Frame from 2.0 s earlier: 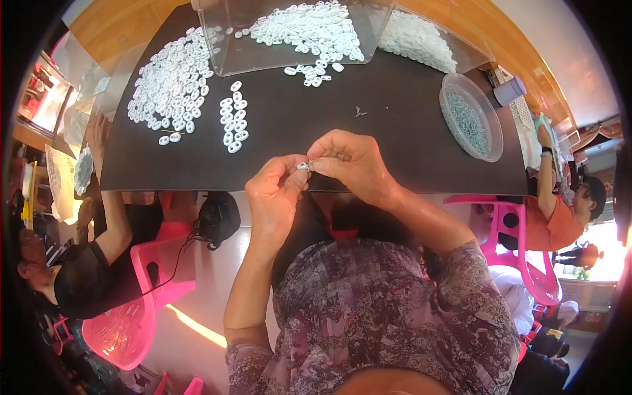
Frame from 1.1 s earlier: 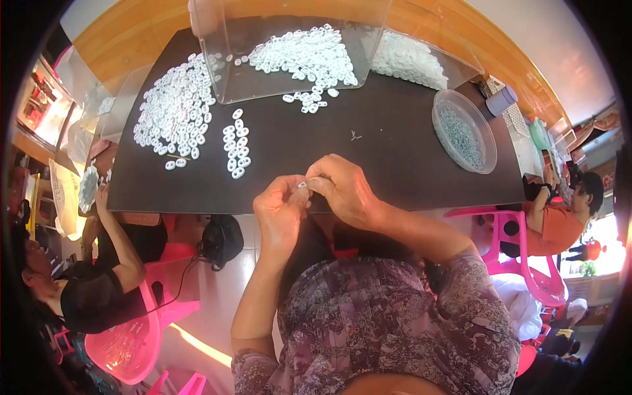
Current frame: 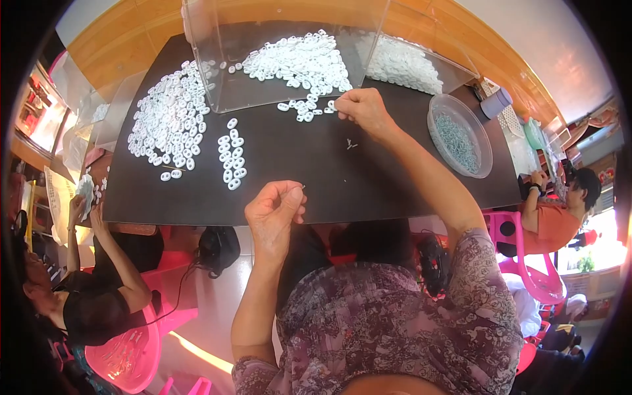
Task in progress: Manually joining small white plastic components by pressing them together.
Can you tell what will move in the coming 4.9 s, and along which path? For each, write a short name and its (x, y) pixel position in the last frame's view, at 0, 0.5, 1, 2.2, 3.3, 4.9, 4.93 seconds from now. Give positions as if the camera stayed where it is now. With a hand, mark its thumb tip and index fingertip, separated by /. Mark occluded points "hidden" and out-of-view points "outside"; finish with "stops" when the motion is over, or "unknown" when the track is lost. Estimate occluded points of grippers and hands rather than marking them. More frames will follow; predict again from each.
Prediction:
white oval two-hole shell: (333, 105) (311, 161) (304, 183) (303, 193) stops
right hand: (337, 105)/(339, 110) (319, 156)/(313, 158) (311, 177)/(306, 178) (307, 187)/(299, 188) (309, 189)/(304, 186) (311, 203)/(303, 188) (310, 203)/(303, 187)

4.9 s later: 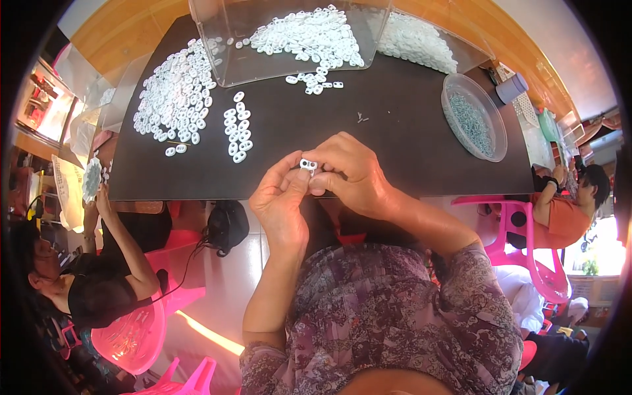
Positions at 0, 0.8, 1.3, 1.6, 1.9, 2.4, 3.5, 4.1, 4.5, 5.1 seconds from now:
small white plastic insert: (311, 173) (312, 176) (310, 180) (309, 183) (310, 190) (304, 195) (313, 178) (312, 171) (309, 174) (308, 175)
white oval two-hole shell: (308, 164) (310, 170) (309, 174) (307, 177) (309, 184) (302, 189) (316, 164) (310, 164) (309, 165) (308, 169)
left hand: (302, 169)/(299, 154) (305, 176)/(305, 163) (302, 180)/(302, 168) (299, 184)/(298, 169) (298, 190)/(299, 175) (290, 197)/(293, 182) (315, 181)/(300, 158) (311, 173)/(300, 155) (306, 175)/(298, 157) (307, 177)/(301, 159)
right hand: (317, 177)/(310, 160) (317, 181)/(317, 166) (311, 188)/(311, 170) (309, 191)/(312, 166) (310, 193)/(313, 173) (303, 201)/(307, 182) (318, 163)/(317, 168) (319, 156)/(316, 163) (318, 159)/(312, 160) (318, 168)/(312, 166)

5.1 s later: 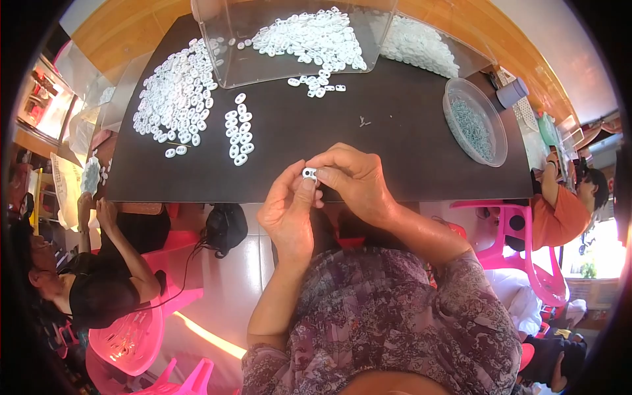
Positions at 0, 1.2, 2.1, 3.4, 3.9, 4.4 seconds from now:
small white plastic insert: (310, 179) (308, 188) (312, 197) (301, 196) (305, 200) (302, 204)
white oval two-hole shell: (310, 173) (308, 183) (311, 192) (301, 192) (305, 197) (302, 201)
left hand: (309, 181)/(303, 163) (300, 191)/(298, 177) (299, 200)/(300, 188) (287, 200)/(291, 189) (293, 206)/(294, 194) (292, 211)/(293, 200)
right hand: (320, 172)/(314, 170) (315, 193)/(310, 176) (313, 200)/(314, 181) (304, 199)/(305, 183) (307, 204)/(310, 192) (307, 206)/(306, 192)

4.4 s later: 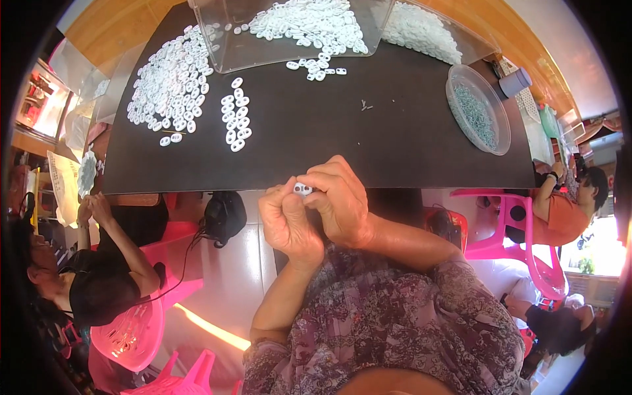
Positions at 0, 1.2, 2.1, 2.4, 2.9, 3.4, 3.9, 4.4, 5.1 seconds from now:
small white plastic insert: (302, 191) (303, 183) (302, 190) (303, 191) (303, 188) (302, 180) (359, 128) hidden hidden
white oval two-hole shell: (302, 188) (302, 178) (302, 184) (303, 185) (303, 184) (302, 177) (360, 126) hidden hidden
small white plastic insert: (341, 71) (341, 71) (341, 71) (341, 71) (341, 71) (341, 71) (341, 71) (341, 71) (332, 97)
left hand: (292, 197)/(293, 186) (286, 188)/(287, 175) (295, 195)/(288, 173) (294, 196)/(289, 175) (297, 191)/(293, 177) (293, 185)/(292, 166) (327, 165)/(317, 139) (321, 106)/(327, 97) (337, 86)/(342, 83)
right hand: (307, 192)/(307, 178) (305, 188)/(306, 168) (308, 193)/(306, 172) (308, 192)/(306, 173) (311, 188)/(307, 174) (306, 186)/(308, 167) (369, 126)/(372, 119) (449, 7)/(449, 1) (379, 108)/(376, 100)

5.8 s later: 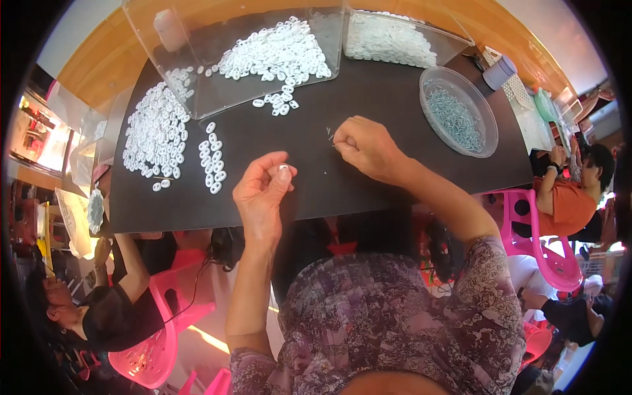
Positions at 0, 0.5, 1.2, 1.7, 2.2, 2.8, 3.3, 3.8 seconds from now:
small white plastic insert: (283, 169) (284, 183) (286, 202) (286, 207) (285, 205) (280, 203) (278, 194) (262, 184)
tiny metal spring: (334, 145) (306, 182) (296, 198) (294, 205) (292, 201) (286, 198) (277, 188) (269, 179)
left hand: (290, 167)/(288, 160) (284, 185)/(287, 182) (287, 200)/(290, 195) (285, 204)/(290, 201) (287, 204)/(291, 202) (280, 201)/(286, 198) (281, 194)/(285, 190) (260, 182)/(266, 179)
right hand: (340, 145)/(343, 143) (312, 182)/(310, 175) (304, 197)/(301, 189) (300, 203)/(298, 196) (298, 203)/(295, 195) (294, 200)/(291, 193) (292, 188)/(291, 188) (266, 95)/(268, 95)

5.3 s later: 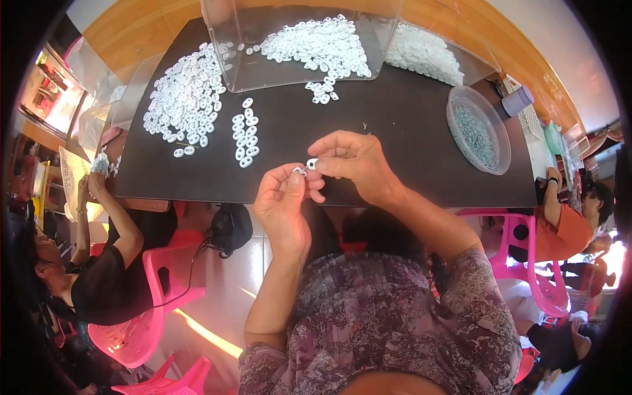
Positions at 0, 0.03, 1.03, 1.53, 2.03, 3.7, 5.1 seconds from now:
small white plastic insert: (299, 172) (299, 172) (295, 181) (304, 185) stops
white oval two-hole shell: (313, 164) (313, 164) (315, 172) (317, 168) (314, 171) (307, 181) (307, 181)
tiny metal spring: (304, 168) (304, 168) (299, 175) (309, 179) (312, 180) hidden hidden
left hand: (295, 170)/(299, 168) (296, 171)/(299, 168) (294, 181)/(295, 172) (303, 183)/(307, 177) (307, 185)/(311, 178) (306, 186)/(304, 174) (301, 187)/(299, 171)
right hand: (321, 162)/(317, 156) (322, 161)/(318, 156) (322, 177)/(315, 164) (325, 170)/(319, 161) (321, 172)/(317, 163) (317, 185)/(310, 178) (316, 190)/(311, 171)

